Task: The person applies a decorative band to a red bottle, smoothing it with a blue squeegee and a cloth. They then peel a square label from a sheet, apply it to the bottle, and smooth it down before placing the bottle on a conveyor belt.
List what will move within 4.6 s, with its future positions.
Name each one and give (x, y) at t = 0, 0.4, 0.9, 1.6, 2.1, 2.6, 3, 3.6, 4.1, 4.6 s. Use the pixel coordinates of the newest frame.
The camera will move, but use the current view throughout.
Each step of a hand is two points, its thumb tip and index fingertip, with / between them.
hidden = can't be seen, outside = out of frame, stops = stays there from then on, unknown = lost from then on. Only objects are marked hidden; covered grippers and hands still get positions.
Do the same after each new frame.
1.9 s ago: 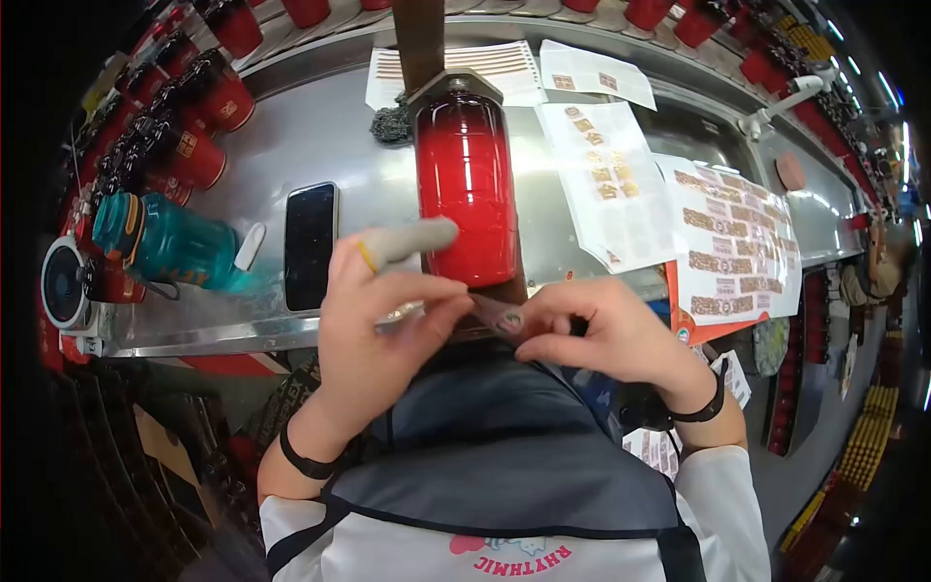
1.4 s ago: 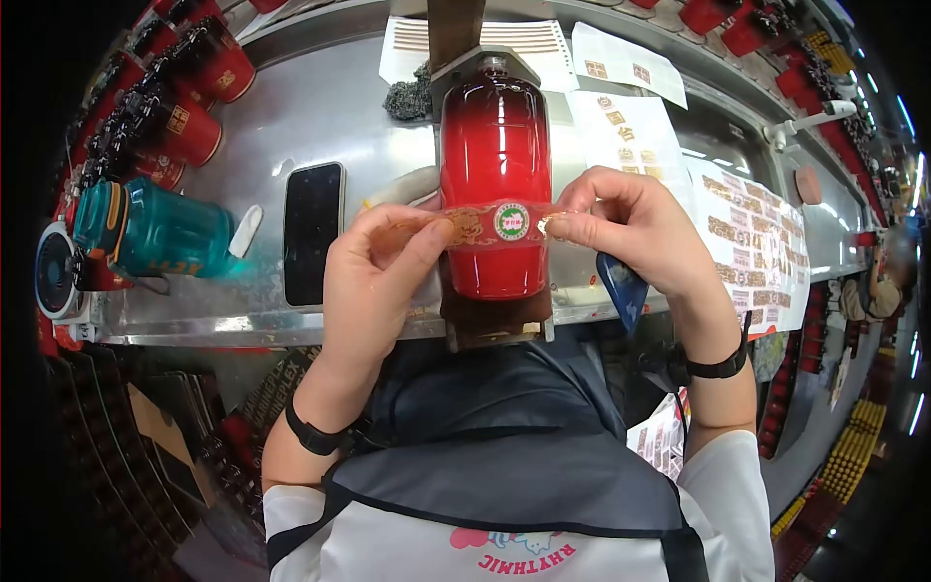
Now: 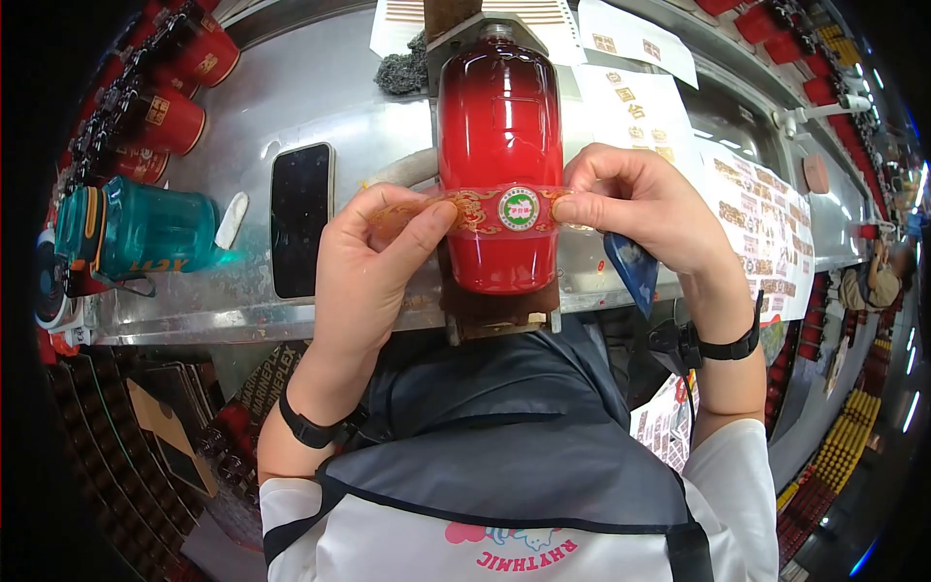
red gradient bottle: (499, 163) (499, 163) (496, 158) (490, 160) (492, 160) (488, 159) (487, 160) (484, 161) stops
blue squeegee: (633, 271) (633, 272) (636, 271) (631, 271) (620, 282) (627, 283) (622, 279) (636, 217) (606, 194) (597, 200)
left hand: (444, 215)/(435, 204) (406, 171)/(390, 128) (518, 197)/(466, 116) (504, 195)/(460, 116) (520, 194)/(480, 124) (518, 193)/(486, 129) (514, 193)/(487, 134) (502, 188)/(480, 142) (493, 187)/(473, 143) (483, 188)/(470, 146)
right hand: (555, 206)/(576, 216) (554, 209)/(576, 220) (564, 208)/(571, 217) (562, 209)/(570, 220) (552, 213)/(569, 221) (568, 208)/(569, 216) (569, 199)/(567, 211) (655, 162)/(625, 174) (607, 194)/(597, 182) (607, 191)/(593, 175)

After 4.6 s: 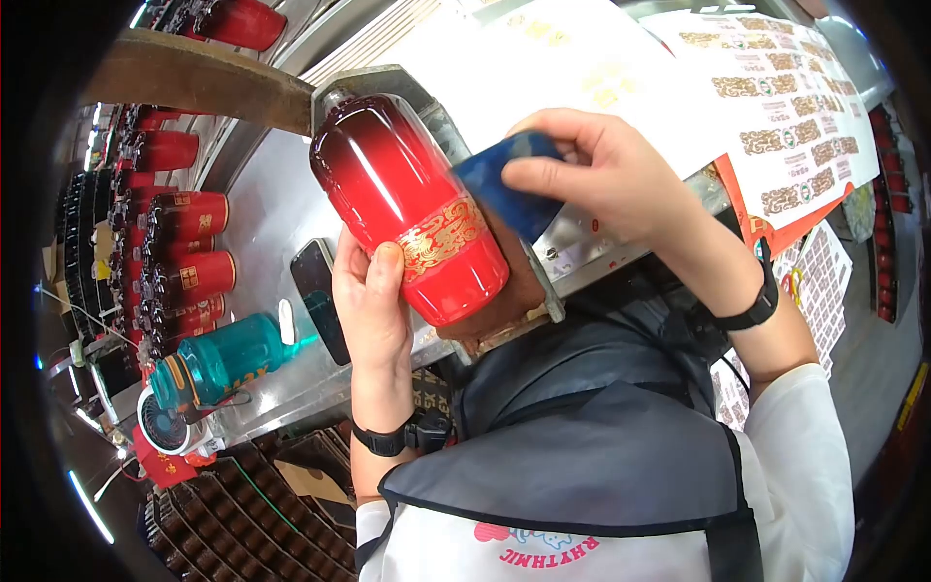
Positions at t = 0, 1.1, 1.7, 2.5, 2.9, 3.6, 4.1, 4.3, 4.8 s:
red gradient bottle: (403, 205) (392, 208) (393, 211) (394, 209) (392, 209) (399, 204) (384, 217) (387, 217) (365, 233)
gold decorative band with green emblem: (438, 239) (417, 248) (418, 246) (435, 239) (432, 242) (437, 238) (418, 251) (416, 252) (393, 259)
blue squeegee: (512, 180) (444, 340) (468, 251) (521, 271) (517, 274) (521, 265) (443, 228) (430, 232) (429, 275)
left hand: (388, 244)/(383, 199) (456, 293)/(317, 209) (470, 300)/(341, 207) (393, 258)/(352, 198) (389, 263)/(347, 198) (377, 275)/(354, 201) (389, 271)/(350, 201) (391, 270)/(349, 203) (463, 320)/(317, 224)
right hand: (511, 168)/(498, 155) (499, 340)/(437, 358) (493, 256)/(433, 246) (437, 214)/(450, 169) (431, 224)/(444, 165) (444, 218)/(451, 160) (438, 244)/(411, 159) (425, 237)/(405, 182) (484, 289)/(402, 292)

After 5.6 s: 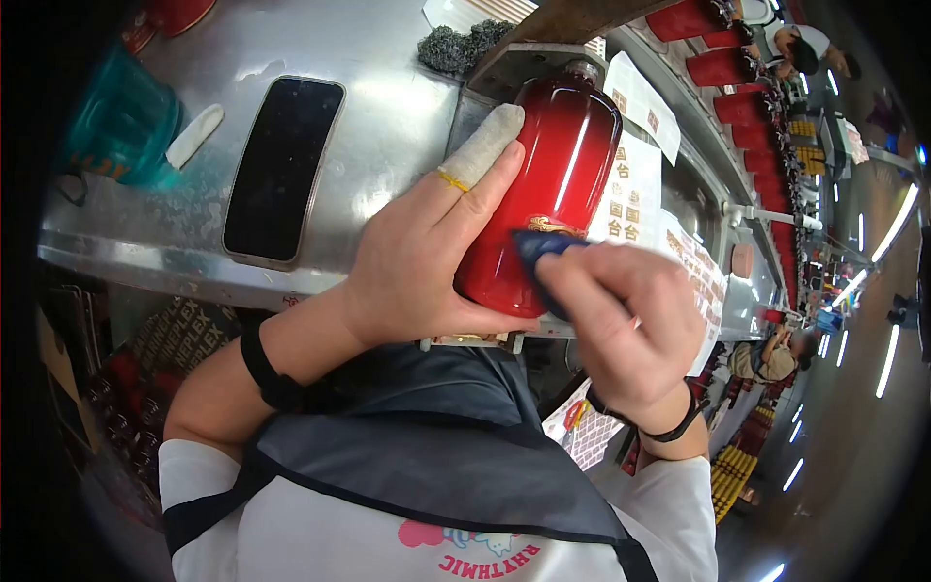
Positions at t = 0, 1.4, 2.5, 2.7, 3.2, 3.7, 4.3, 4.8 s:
gold decorative band with green emblem: (550, 226) (549, 235) (539, 235) (539, 238) (516, 236) (537, 231) stops
blue squeegee: (543, 260) (533, 283) (573, 290) (641, 229) (553, 246) (528, 271) (543, 261) (545, 260)
left hand: (518, 315)/(524, 143) (515, 317)/(520, 148) (504, 321)/(502, 140) (505, 320)/(498, 142) (519, 302)/(550, 166) (511, 290)/(536, 159) (506, 301)/(522, 151) (509, 299)/(515, 144)
right hand: (572, 314)/(561, 265) (558, 328)/(548, 282) (587, 307)/(581, 267) (626, 237)/(636, 200) (578, 295)/(572, 256) (562, 323)/(551, 278) (569, 317)/(568, 277) (571, 310)/(568, 266)

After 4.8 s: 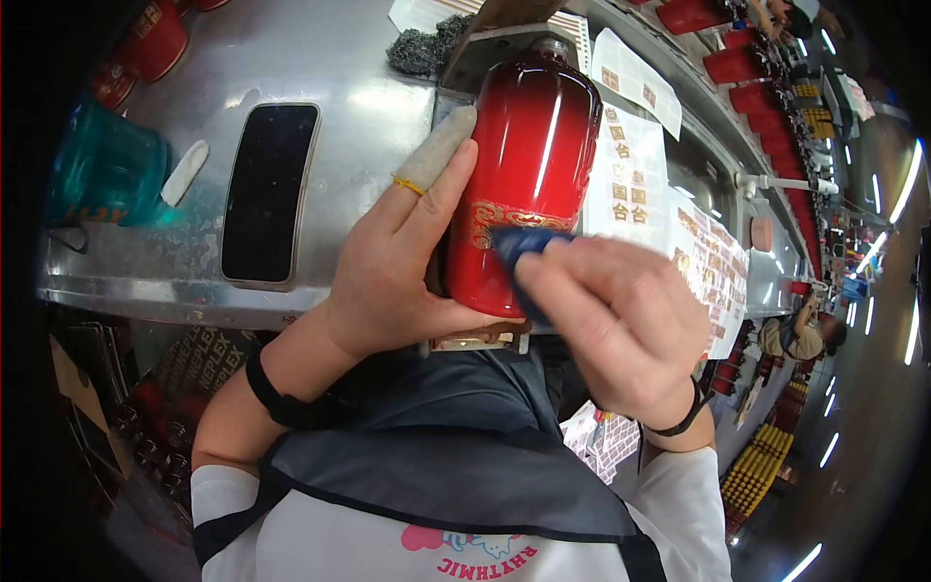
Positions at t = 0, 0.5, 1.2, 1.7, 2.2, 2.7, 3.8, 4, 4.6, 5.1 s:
blue squeegee: (524, 256) (488, 309) (562, 278) (549, 274) (568, 257) (544, 265) (603, 257) (619, 246) (581, 245) (549, 266)
left hand: (502, 299)/(478, 136) (493, 297)/(465, 138) (511, 308)/(507, 140) (501, 311)/(472, 130) unknown
right hand: (561, 307)/(545, 260) (531, 355)/(510, 329) (591, 302)/(576, 271) (587, 300)/(580, 262) (599, 303)/(593, 248) (578, 319)/(567, 268) (578, 260)/(610, 216) (603, 239)/(621, 208) (584, 305)/(584, 250) (556, 325)/(540, 278)

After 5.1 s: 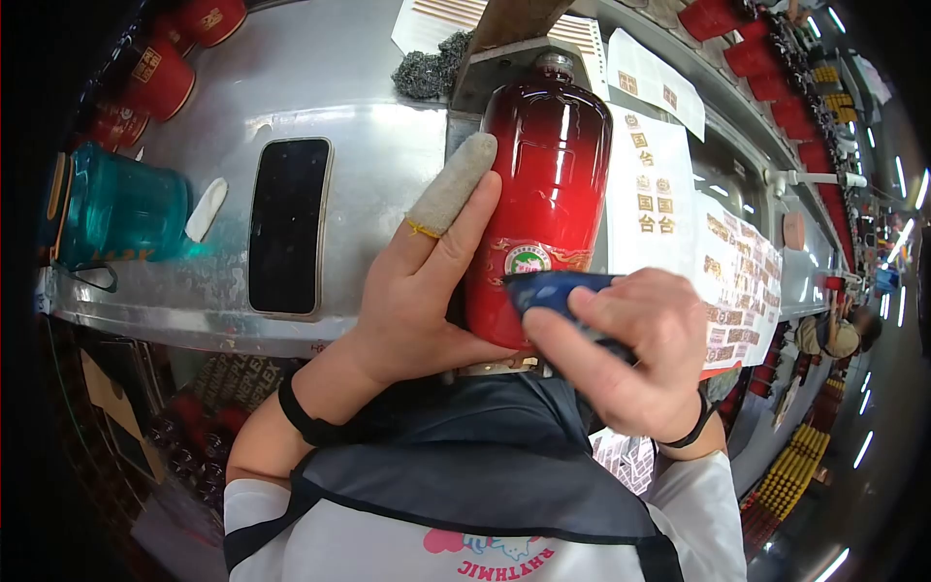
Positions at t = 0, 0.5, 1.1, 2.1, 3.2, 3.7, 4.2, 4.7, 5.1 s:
blue squeegee: (561, 300) (566, 301) (553, 311) (613, 281) (647, 248) (578, 280) (552, 306) (549, 310) (544, 322)
left hand: (525, 333)/(505, 172) (516, 345)/(480, 169) (509, 338)/(472, 160) (492, 335)/(483, 169) (506, 326)/(517, 186) (514, 326)/(470, 154) (524, 334)/(473, 155) (524, 338)/(481, 158) (518, 337)/(483, 161)
right hand: (571, 357)/(549, 317) (583, 362)/(560, 317) (562, 366)/(536, 329) (622, 301)/(626, 258) (627, 244)/(637, 221) (607, 307)/(596, 281) (579, 352)/(556, 311) (587, 351)/(561, 304) (572, 355)/(550, 323)

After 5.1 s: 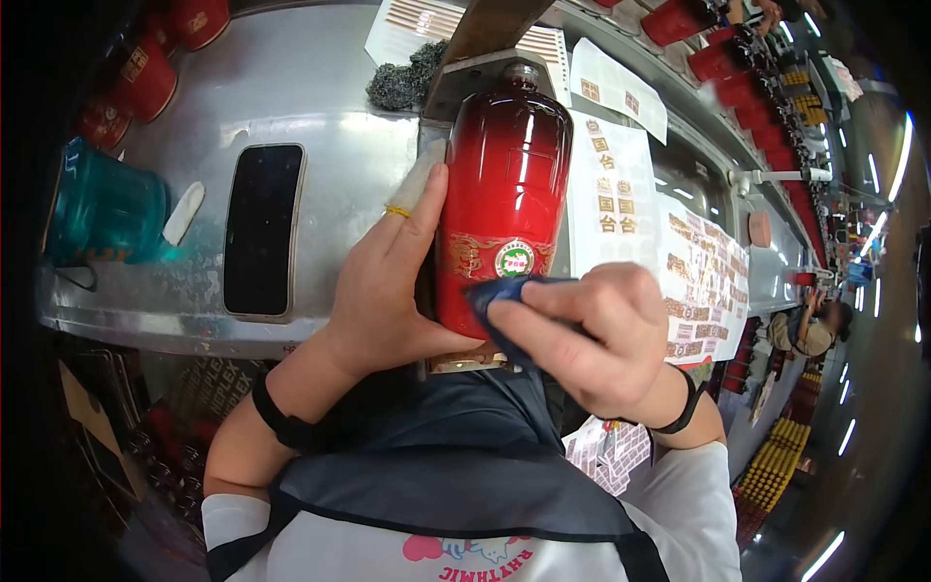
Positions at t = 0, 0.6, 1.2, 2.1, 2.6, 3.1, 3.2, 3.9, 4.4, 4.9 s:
red gradient bottle: (503, 208) (500, 205) (499, 202) (481, 210) (490, 208) (500, 213) (499, 214) (504, 214) (506, 211) (511, 213)
gold decorative band with green emblem: (499, 258) (496, 255) (485, 249) (478, 258) (488, 254) (497, 259) (496, 260) (501, 260) (505, 250) (505, 251)
blue squeegee: (505, 310) (749, 309) (730, 342) (732, 317) (733, 287) (662, 362) (646, 378) (584, 359) (567, 367) (561, 364)
translucent square label: hidden hidden hidden hidden (717, 240) (582, 308) (558, 325) (527, 293) (516, 297) (509, 302)
left hand: (483, 331)/(447, 161) (483, 312)/(455, 180) (481, 296)/(459, 179) (468, 311)/(432, 183) (484, 323)/(412, 160) (482, 332)/(435, 169) (481, 333)/(438, 177) (501, 337)/(442, 166) (519, 287)/(446, 157) (521, 301)/(443, 159)
right hand: (534, 342)/(510, 309) (773, 282)/(755, 286) (741, 319)/(739, 327) (754, 321)/(755, 324) (729, 242)/(726, 233) (620, 314)/(607, 303) (604, 330)/(582, 318) (557, 295)/(581, 224) (537, 311)/(541, 239) (533, 307)/(535, 237)

